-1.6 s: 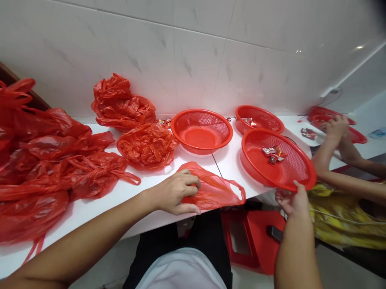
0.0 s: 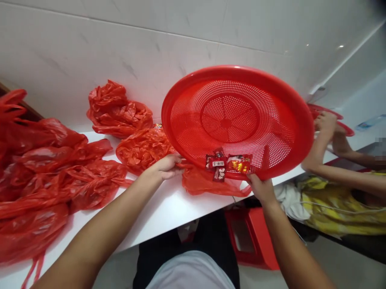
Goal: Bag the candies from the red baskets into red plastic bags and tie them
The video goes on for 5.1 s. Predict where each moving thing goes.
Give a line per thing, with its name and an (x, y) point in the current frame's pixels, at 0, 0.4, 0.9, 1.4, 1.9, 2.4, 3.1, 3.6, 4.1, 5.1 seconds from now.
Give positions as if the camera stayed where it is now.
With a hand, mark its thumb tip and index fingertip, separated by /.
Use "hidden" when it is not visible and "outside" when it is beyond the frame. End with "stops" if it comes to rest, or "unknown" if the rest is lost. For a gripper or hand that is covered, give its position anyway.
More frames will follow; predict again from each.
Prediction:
large red basket: (236, 122) (243, 123) (279, 152) (281, 164) stops
red plastic bag: (210, 181) (208, 180) (211, 183) (211, 183) (221, 179) (198, 185) (198, 190) (186, 202) (178, 191) (18, 194)
bunch of crumpled red bags: (144, 149) (144, 149) (144, 149) (144, 149) (144, 149) (144, 149) (144, 149) (144, 149) (144, 149) (137, 159)
batch of wrapped candies: (228, 165) (214, 184) (217, 188) (218, 188) hidden hidden hidden hidden hidden hidden
left hand: (183, 165)/(191, 157) (187, 165)/(193, 157) (187, 171)/(193, 160) (192, 170)/(190, 164) (176, 150)/(173, 135) (206, 154)/(210, 155) (200, 190)/(198, 158) (192, 173)/(195, 181) (163, 196)/(162, 186) (106, 186)/(90, 169)
right hand: (247, 172)/(250, 172) (251, 167)/(253, 165) (269, 164)/(265, 166) (248, 179)/(248, 180) (264, 163)/(263, 168) (206, 183)/(199, 151) (193, 175)/(194, 182) (195, 180)/(188, 185) (207, 194)/(204, 201) (154, 175)/(159, 158)

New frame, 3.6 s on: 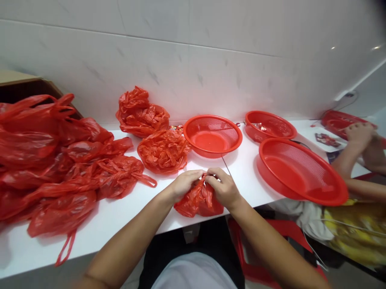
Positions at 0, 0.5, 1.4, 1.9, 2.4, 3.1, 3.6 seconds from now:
red plastic bag: (199, 199) (192, 188) (68, 174) stops
red plastic bag: hidden hidden hidden (151, 152) (169, 177) (215, 184) (220, 184)
bunch of crumpled red bags: (163, 151) (163, 151) (159, 154) (172, 149) (166, 148) stops
left hand: (206, 172)/(208, 180) (177, 191)/(177, 182) (131, 176)/(120, 160) (111, 143)/(120, 136) (132, 165)/(140, 161) (199, 184)/(186, 165) (217, 201)/(231, 196)
right hand: (208, 179)/(201, 183) (219, 194)/(215, 201) (170, 171)/(174, 156) (178, 167)/(180, 160) unknown

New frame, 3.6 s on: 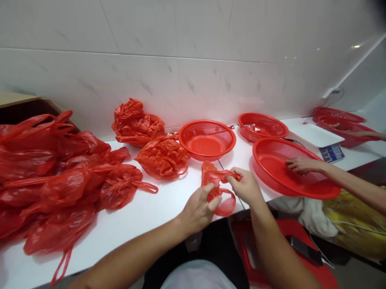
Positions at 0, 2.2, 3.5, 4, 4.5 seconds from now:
small red basket: (263, 128) (263, 128) hidden (281, 93) (226, 119)
red plastic bag: (216, 186) (207, 194) (222, 176) (217, 173) (207, 183)
batch of wrapped candies: (253, 128) (253, 128) (253, 128) (237, 129) (216, 132)
left hand: (214, 203)/(226, 198) (212, 206)/(211, 202) (207, 204)/(201, 188) (206, 201)/(192, 193) (185, 188)/(174, 192)
right hand: (228, 172)/(229, 174) (216, 206)/(203, 183) unknown

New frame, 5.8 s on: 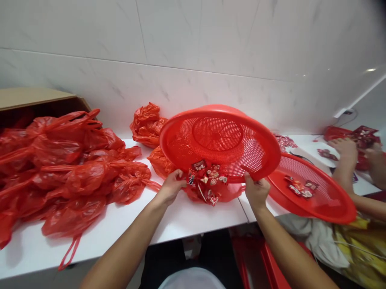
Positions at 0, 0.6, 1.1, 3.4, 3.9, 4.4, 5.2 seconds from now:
small red basket: (220, 144) (249, 119) (253, 110) hidden (246, 144) stops
small red basket: (216, 145) (216, 145) (216, 145) hidden hidden (54, 285) (54, 285)
red plastic bag: (212, 191) (215, 191) (214, 194) (220, 198) (215, 196) (212, 195) (209, 171)
batch of wrapped candies: (206, 181) (203, 198) (203, 198) (203, 198) (203, 198) (203, 198) hidden
left hand: (187, 184)/(180, 179) (188, 178)/(182, 172) (185, 194)/(180, 181) unknown
right hand: (247, 173)/(247, 180) (255, 168)/(250, 169) (264, 148)/(259, 154) unknown

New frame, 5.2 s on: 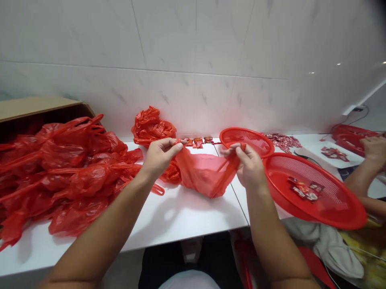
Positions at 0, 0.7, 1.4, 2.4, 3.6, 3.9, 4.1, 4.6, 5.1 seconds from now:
red plastic bag: (207, 173) (209, 206) (199, 201) (189, 196) (106, 181) stops
bunch of crumpled red bags: (171, 170) (171, 170) (171, 170) (171, 170) (176, 162) (189, 161) (194, 162) (192, 157) (186, 147)
left hand: (187, 144)/(184, 148) (200, 176)/(200, 177) (196, 177)/(205, 176) (178, 198)/(183, 190) (163, 180)/(160, 164) (183, 176)/(176, 162) (189, 162)/(190, 154) (188, 150)/(190, 148) (179, 161)/(182, 160)
right hand: (239, 146)/(233, 145) (198, 163)/(204, 184) (202, 182)/(194, 185) (197, 194)/(196, 199) (186, 181)/(186, 171) (205, 173)/(199, 169) (209, 179)/(203, 171) (199, 169)/(199, 158) (198, 163)/(204, 150)

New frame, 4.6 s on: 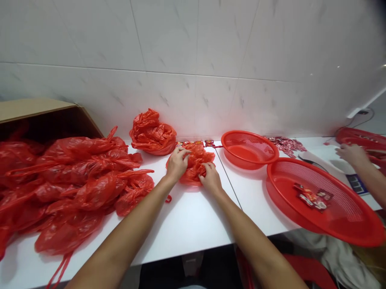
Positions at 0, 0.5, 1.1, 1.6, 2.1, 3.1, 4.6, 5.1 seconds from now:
red plastic bag: hidden (188, 165) (198, 196) (196, 181) (205, 177) (211, 177) stops
bunch of crumpled red bags: (193, 163) (186, 152) (201, 153) stops
left hand: (189, 156)/(191, 154) (179, 167)/(182, 165) (190, 179)/(193, 170) (185, 170)/(187, 166) (187, 174)/(189, 164) (200, 179)/(198, 185) (198, 183)/(202, 173) (197, 183)/(202, 173)
right hand: (200, 175)/(200, 164) (199, 169)/(205, 155) (218, 162)/(220, 155) (197, 180)/(198, 168) (216, 174)/(212, 170) (216, 176)/(219, 178) (280, 184)/(281, 178) unknown

